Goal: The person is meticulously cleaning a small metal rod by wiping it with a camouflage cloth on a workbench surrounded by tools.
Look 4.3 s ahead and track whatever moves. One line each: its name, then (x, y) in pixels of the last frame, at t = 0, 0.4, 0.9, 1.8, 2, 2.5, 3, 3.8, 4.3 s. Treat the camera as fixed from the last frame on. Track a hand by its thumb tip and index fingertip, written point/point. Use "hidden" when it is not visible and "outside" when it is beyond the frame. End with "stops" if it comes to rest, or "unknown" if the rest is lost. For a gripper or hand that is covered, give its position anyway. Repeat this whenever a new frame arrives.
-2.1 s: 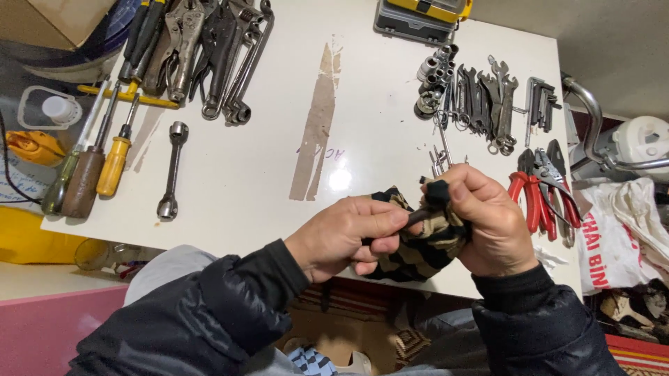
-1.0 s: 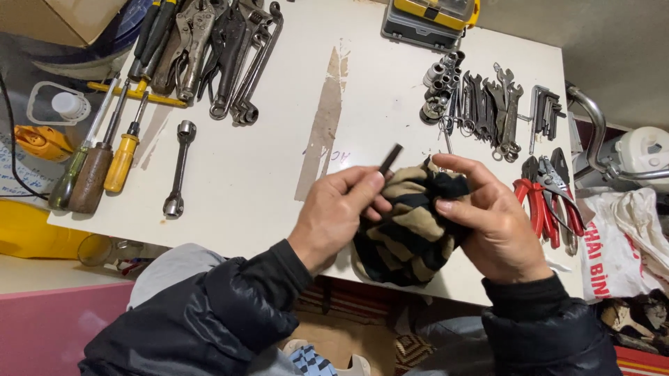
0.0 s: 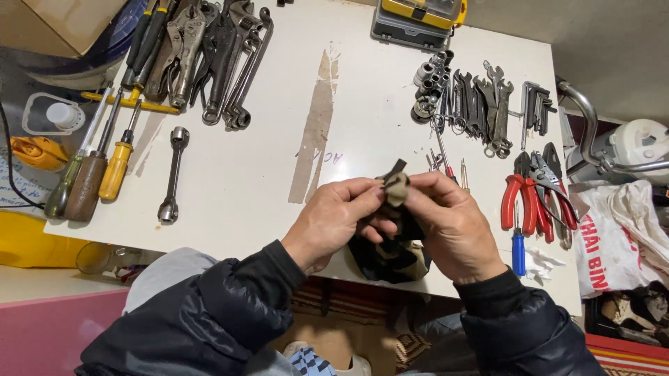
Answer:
small dark metal rod: (385, 182) (388, 176) (381, 184) (374, 200) (385, 194) (377, 200) (388, 195) (380, 193) (387, 202)
camouflage cloth: (393, 232) (399, 225) (387, 230) (392, 227) (407, 223) (393, 226) (409, 225) (394, 228) (411, 220)
left hand: (384, 187)/(399, 189) (380, 182)/(392, 180) (368, 167)/(390, 179) (374, 170)/(395, 189) (380, 172)/(400, 185) (375, 178)/(396, 182) (379, 173)/(404, 179) (376, 179)/(400, 178) (387, 185)/(413, 202)
right hand: (406, 192)/(399, 182) (406, 198)/(421, 169) (384, 201)/(381, 189) (399, 183)/(396, 175) (438, 166)/(435, 153) (404, 177)/(400, 167) (437, 163)/(435, 151) (396, 186)/(393, 178) (424, 171)/(425, 149)

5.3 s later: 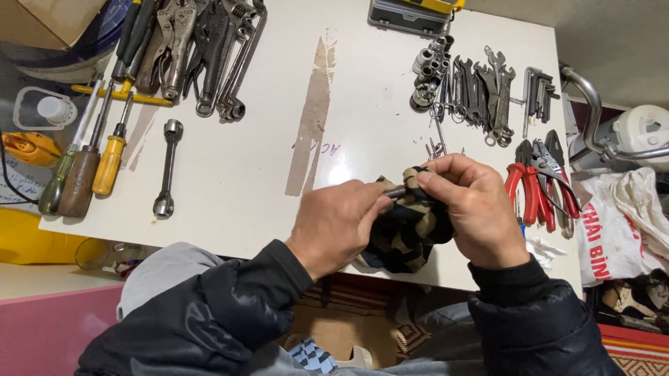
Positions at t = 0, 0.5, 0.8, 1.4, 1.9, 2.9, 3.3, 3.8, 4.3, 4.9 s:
small dark metal rod: (393, 193) (391, 178) (396, 168) (397, 174) (395, 172) (400, 177) (401, 172) (411, 156) (377, 168) (380, 174)
camouflage cloth: (408, 222) (407, 208) (400, 198) (401, 199) (399, 199) (397, 198) (399, 199) (382, 206) (377, 212) (380, 213)
left hand: (392, 197)/(387, 197) (378, 174)/(385, 197) (386, 174)/(390, 188) (394, 176)/(394, 197) (390, 171)/(388, 193) (395, 186)/(388, 200) (397, 175)/(393, 199) (375, 149)/(357, 174) (371, 156)/(378, 158) (364, 159)/(367, 173)
right hand: (419, 173)/(418, 170) (440, 155)/(438, 145) (426, 164)/(429, 151) (417, 163)/(429, 166) (411, 162)/(423, 166) (413, 161)/(429, 166) (418, 151)/(432, 161) (404, 165)/(410, 159) (381, 194)/(396, 174) (407, 183)/(409, 172)

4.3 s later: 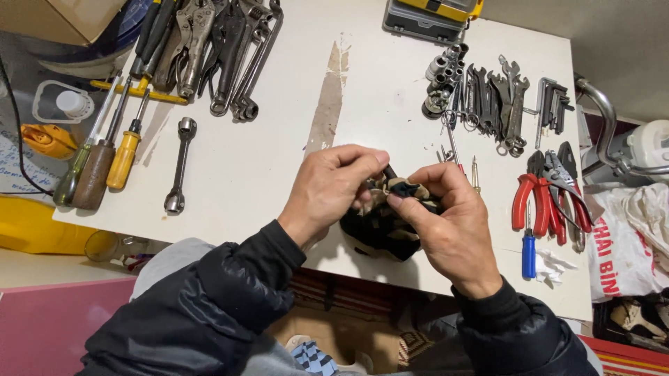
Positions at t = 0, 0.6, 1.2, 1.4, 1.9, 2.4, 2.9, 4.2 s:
small dark metal rod: (389, 172) (392, 179) (404, 199) (400, 193) (402, 192) (401, 189) (399, 197) (372, 194)
camouflage cloth: (387, 217) (390, 218) (411, 217) (408, 218) (408, 217) (410, 224) (409, 227) (394, 214)
left hand: (383, 160)/(390, 163) (377, 164)/(378, 177) (393, 193)/(391, 224) (388, 192)/(390, 208) (394, 190)/(402, 194) (393, 194)/(404, 197) (393, 201)/(388, 201) (361, 158)/(396, 176)
right hand: (392, 199)/(407, 179) (418, 189)/(421, 179) (436, 174)/(438, 161) (432, 171)/(432, 161) (442, 172)/(430, 160) (440, 183)/(438, 174) (433, 197)/(435, 189) (406, 178)/(404, 174)

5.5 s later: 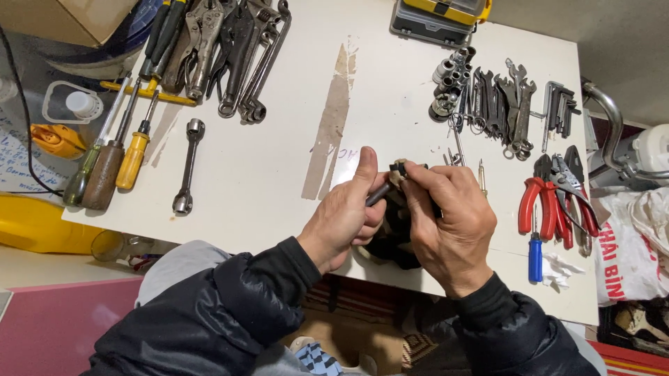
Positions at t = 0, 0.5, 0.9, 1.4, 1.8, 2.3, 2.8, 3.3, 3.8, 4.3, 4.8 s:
small dark metal rod: (380, 192) (382, 192) (387, 190) (381, 186) (383, 193) (377, 161) (377, 182) (411, 197) (407, 195) (409, 184) (403, 200)
camouflage cloth: (397, 217) (397, 218) (403, 220) (394, 219) (400, 219) (402, 213) (396, 225) (421, 211) (414, 221) (426, 205) (415, 225)
left hand: (365, 142)/(397, 199) (366, 145)/(409, 183) (369, 151)/(406, 184) (370, 161)/(397, 186) (380, 162)/(397, 197) (381, 167)/(383, 162) (382, 182)/(376, 174) (400, 202)/(403, 211) (399, 196)/(410, 193) (396, 194)/(401, 190) (402, 204)/(401, 196)
right hand: (410, 178)/(405, 170) (417, 179)/(406, 173) (430, 172)/(418, 163) (406, 183)/(396, 177) (419, 177)/(412, 170) (440, 168)/(437, 153) (405, 191)/(400, 181) (448, 159)/(447, 147) (430, 171)/(428, 160) (477, 152)/(475, 138) (418, 185)/(413, 176)

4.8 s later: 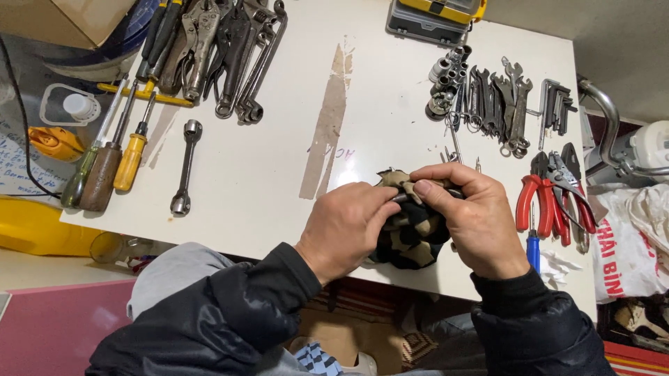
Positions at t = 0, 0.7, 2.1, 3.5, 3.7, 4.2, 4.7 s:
small dark metal rod: (399, 197) (398, 198) (391, 189) (397, 186) (381, 202) (391, 203) (402, 194)
camouflage cloth: (412, 222) (408, 225) (408, 200) (421, 198) (398, 208) (414, 203) (419, 203)
left hand: (398, 202)/(397, 194) (399, 202)/(391, 198) (388, 183)/(403, 181) (386, 185)/(402, 180) (387, 186)/(403, 177) (390, 191)/(409, 181) (390, 198)/(404, 182)
right hand: (414, 182)/(409, 173) (410, 175)/(409, 168) (431, 167)/(426, 152) (448, 167)/(450, 150) (410, 191)/(406, 176) (430, 171)/(424, 160) (442, 167)/(439, 157)

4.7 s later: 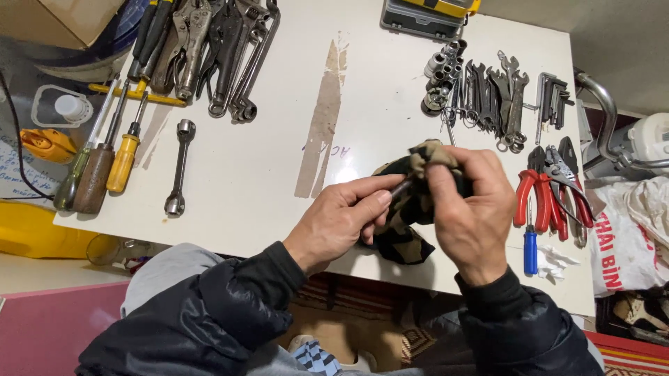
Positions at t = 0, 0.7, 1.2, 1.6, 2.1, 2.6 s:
small dark metal rod: (397, 191) (395, 201) (379, 200) (376, 202) (385, 203) (385, 206)
camouflage cloth: (414, 201) (417, 204) (397, 208) (394, 206) (411, 209) (412, 210)
left hand: (385, 196)/(400, 180) (387, 197)/(406, 188) (382, 192)/(399, 179) (384, 192)/(404, 179) (384, 189)/(406, 190) (387, 191)/(401, 213)
right hand: (437, 163)/(434, 154) (432, 177)/(432, 160) (400, 190)/(399, 177) (399, 189)/(394, 176) (421, 178)/(417, 161) (427, 178)/(426, 167)

